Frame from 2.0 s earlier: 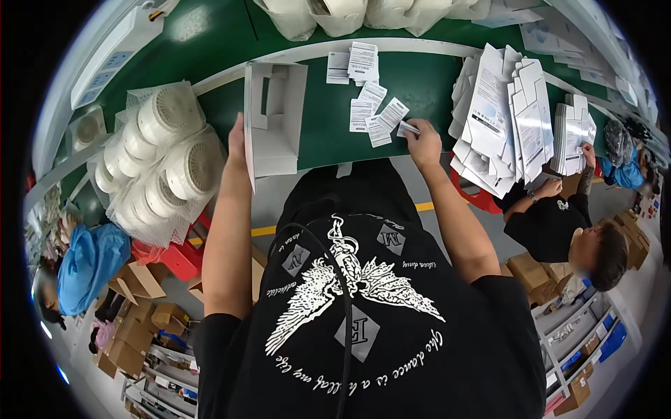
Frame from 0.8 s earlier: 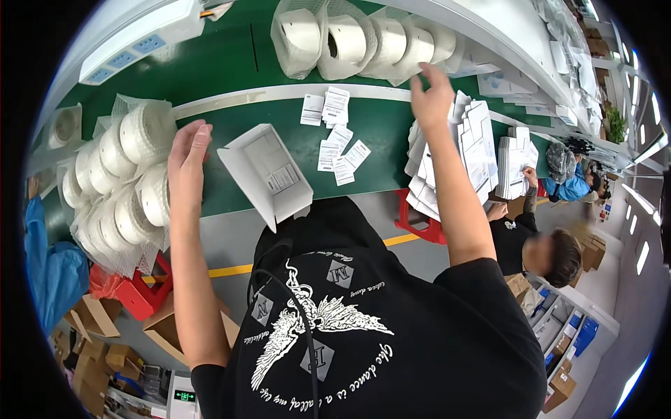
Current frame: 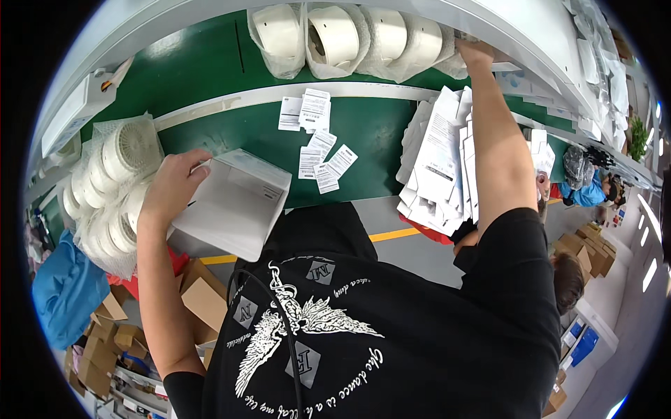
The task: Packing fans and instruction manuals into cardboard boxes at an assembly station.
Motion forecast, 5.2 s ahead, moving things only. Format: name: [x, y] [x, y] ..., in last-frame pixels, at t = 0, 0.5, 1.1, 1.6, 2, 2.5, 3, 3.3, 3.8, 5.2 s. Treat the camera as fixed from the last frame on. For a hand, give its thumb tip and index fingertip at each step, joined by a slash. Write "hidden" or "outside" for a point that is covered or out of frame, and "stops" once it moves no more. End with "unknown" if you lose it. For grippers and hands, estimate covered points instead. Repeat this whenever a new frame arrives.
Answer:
white and blue fan box: [235, 202] [241, 185] [204, 66] [229, 37] stops
white and blue fan box: hidden hidden hidden hidden [497, 157] [454, 149] [259, 186] [267, 209] [276, 225] [263, 181]
bubble-wrapped white fan: [453, 52] [261, 196] hidden hidden hidden hidden hidden hidden hidden hidden
left hand: [206, 174]/[208, 157] [220, 174]/[216, 167] [158, 276]/[161, 263] outside [410, 219]/[420, 207] [409, 161]/[400, 147] [253, 201]/[184, 158] [272, 267]/[218, 195] [257, 263]/[239, 234] [237, 176]/[256, 170]
right hand: [447, 34]/[473, 24] [318, 230]/[329, 193] [202, 47]/[202, 24] [348, 81]/[353, 66] [471, 185]/[478, 170] [479, 154]/[501, 149] [307, 188]/[325, 183] [267, 216]/[290, 210] [296, 208]/[294, 187] [353, 160]/[356, 145]

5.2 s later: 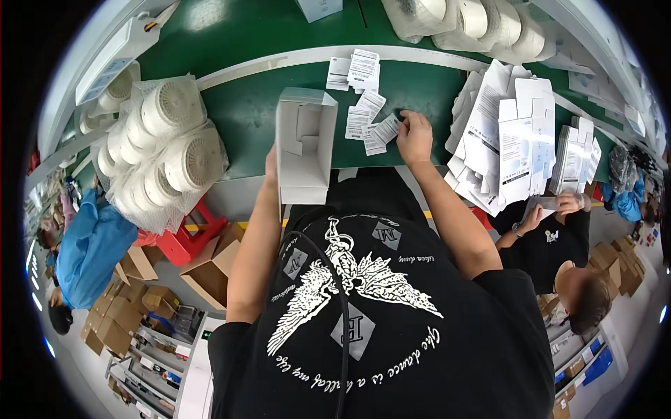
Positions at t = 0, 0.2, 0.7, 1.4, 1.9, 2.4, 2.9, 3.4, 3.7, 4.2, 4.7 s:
white and blue fan box: [306, 145] [316, 151] [316, 133] [293, 171] [282, 158] [296, 132] [271, 136] [308, 121] [329, 99] [349, 122] [309, 117]
bubble-wrapped white fan: [529, 37] [529, 37] [529, 37] [529, 37] [508, 40] [577, 121] [255, 166] hidden hidden hidden hidden
small instruction manual: [388, 128] [390, 128] [378, 129] [304, 172] [315, 142] [325, 118] hidden hidden hidden hidden hidden
left hand: [279, 138]/[300, 133] [294, 146]/[315, 141] [288, 148]/[312, 144] [272, 103]/[269, 83] [237, 127]/[237, 120] [256, 117]/[245, 120] [268, 110]/[264, 111] [247, 104]/[256, 99] [209, 162]/[256, 91] [249, 151]/[289, 117] [220, 188]/[246, 126]
right hand: [399, 126]/[402, 112] [400, 126]/[403, 113] [396, 129]/[398, 125] [512, 59]/[526, 53] [528, 35]/[531, 27] [581, 134]/[589, 128] [328, 179]/[304, 131] [341, 128]/[332, 95] [468, 114]/[424, 86] [473, 132]/[455, 106] [420, 106]/[403, 93]

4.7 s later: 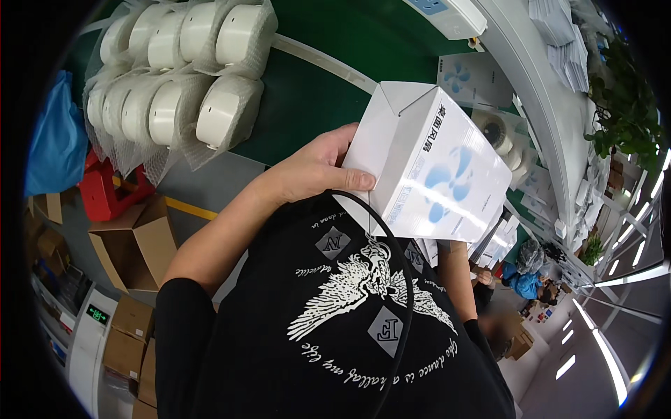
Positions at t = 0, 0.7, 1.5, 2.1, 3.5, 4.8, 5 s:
white and blue fan box: [428, 166] [430, 78] [468, 88] stops
white and blue fan box: hidden hidden hidden hidden hidden [509, 252] [477, 223]
bunch of bubble-wrapped white fans: [503, 145] [503, 145] [503, 145] [508, 161] [301, 72] stops
left hand: [378, 185]/[389, 141] [313, 130]/[309, 122] [402, 168]/[401, 156] [513, 153]/[500, 130] [234, 109]/[233, 93] [491, 246]/[488, 238] [471, 226]/[463, 215]
right hand: [456, 185]/[440, 167] [429, 85]/[444, 76] [517, 186]/[522, 192] [522, 165]/[518, 155] [425, 192]/[443, 187] [516, 254]/[531, 254] [482, 212]/[500, 217]

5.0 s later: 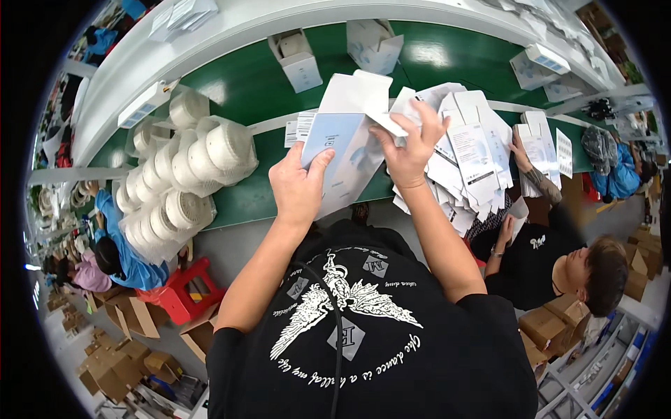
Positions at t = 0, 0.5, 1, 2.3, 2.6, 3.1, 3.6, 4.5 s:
white and blue fan box: [351, 141] [289, 181] [267, 201] [276, 194] [286, 197] [286, 197] [258, 206] [295, 60]
bubble-wrapped white fan: [230, 150] [230, 150] [230, 150] [230, 150] [230, 150] [230, 150] [261, 136] hidden
small instruction manual: hidden hidden hidden [314, 125] [318, 125] [273, 193] [247, 197] hidden
left hand: [333, 151]/[318, 149] [299, 225]/[266, 159] [254, 224]/[247, 199] [279, 210]/[300, 208] [248, 213]/[256, 215] [253, 182]/[252, 179] [229, 210]/[229, 216] [250, 232]/[251, 232]
right hand: [375, 127]/[401, 111] [281, 182]/[298, 188] [316, 168]/[313, 161] [317, 124]/[319, 117] [320, 124]/[326, 122] [236, 129]/[245, 111] [261, 135]/[281, 105] [301, 53]/[306, 39]

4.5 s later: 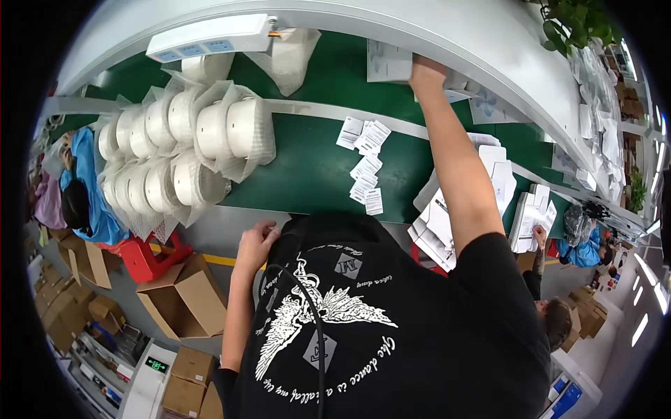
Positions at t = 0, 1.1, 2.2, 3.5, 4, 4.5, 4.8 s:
white and blue fan box: [390, 61] [439, 78] stops
white and blue fan box: hidden [472, 194] [315, 212] [354, 215] [308, 180] [334, 211] [334, 211]
small stack of instruction manuals: hidden hidden hidden [366, 171] [359, 163] [392, 166] [403, 171]
left hand: [273, 229]/[270, 226] [440, 213]/[462, 195] [306, 254]/[279, 180] [352, 227]/[340, 192] [279, 194]/[297, 188] [262, 192]/[257, 189] [391, 175]/[388, 153]
right hand: [396, 54]/[405, 41] [472, 216]/[468, 194] [288, 220]/[305, 216] [363, 198]/[369, 191] [364, 162]/[373, 156] [404, 170]/[403, 160] [411, 172]/[408, 160]

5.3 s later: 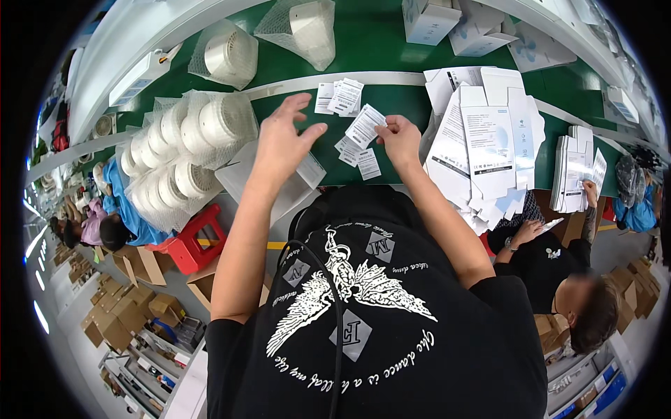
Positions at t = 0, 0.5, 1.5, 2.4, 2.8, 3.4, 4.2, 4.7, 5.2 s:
white and blue fan box: [273, 183] [272, 182] [271, 185] [300, 172] [305, 179] [305, 179] [304, 163] [313, 163] [315, 139]
bubble-wrapped white fan: [304, 29] [304, 29] [304, 29] [304, 29] [304, 29] [304, 29] [400, 49] [290, 168] [335, 132]
small stack of instruction manuals: [366, 126] [384, 138] [384, 138] [384, 138] [384, 138] hidden hidden hidden hidden
small stack of instruction manuals: [359, 156] [359, 156] [370, 151] [294, 164] [287, 163] [365, 139] hidden hidden hidden
left hand: [323, 129]/[309, 99] [256, 159]/[252, 135] [248, 172]/[242, 169] [266, 171]/[262, 160] [254, 174]/[257, 153] [265, 183]/[268, 153] [266, 164]/[267, 167] [268, 151]/[269, 153] [252, 152]/[264, 151]
right hand: [374, 125]/[380, 122] [403, 336]/[375, 331] [373, 185]/[377, 172] [314, 171]/[322, 168] [309, 168]/[315, 161] [375, 147]/[382, 133] [417, 48]/[439, 31] [303, 192]/[270, 160] [327, 145]/[304, 120]

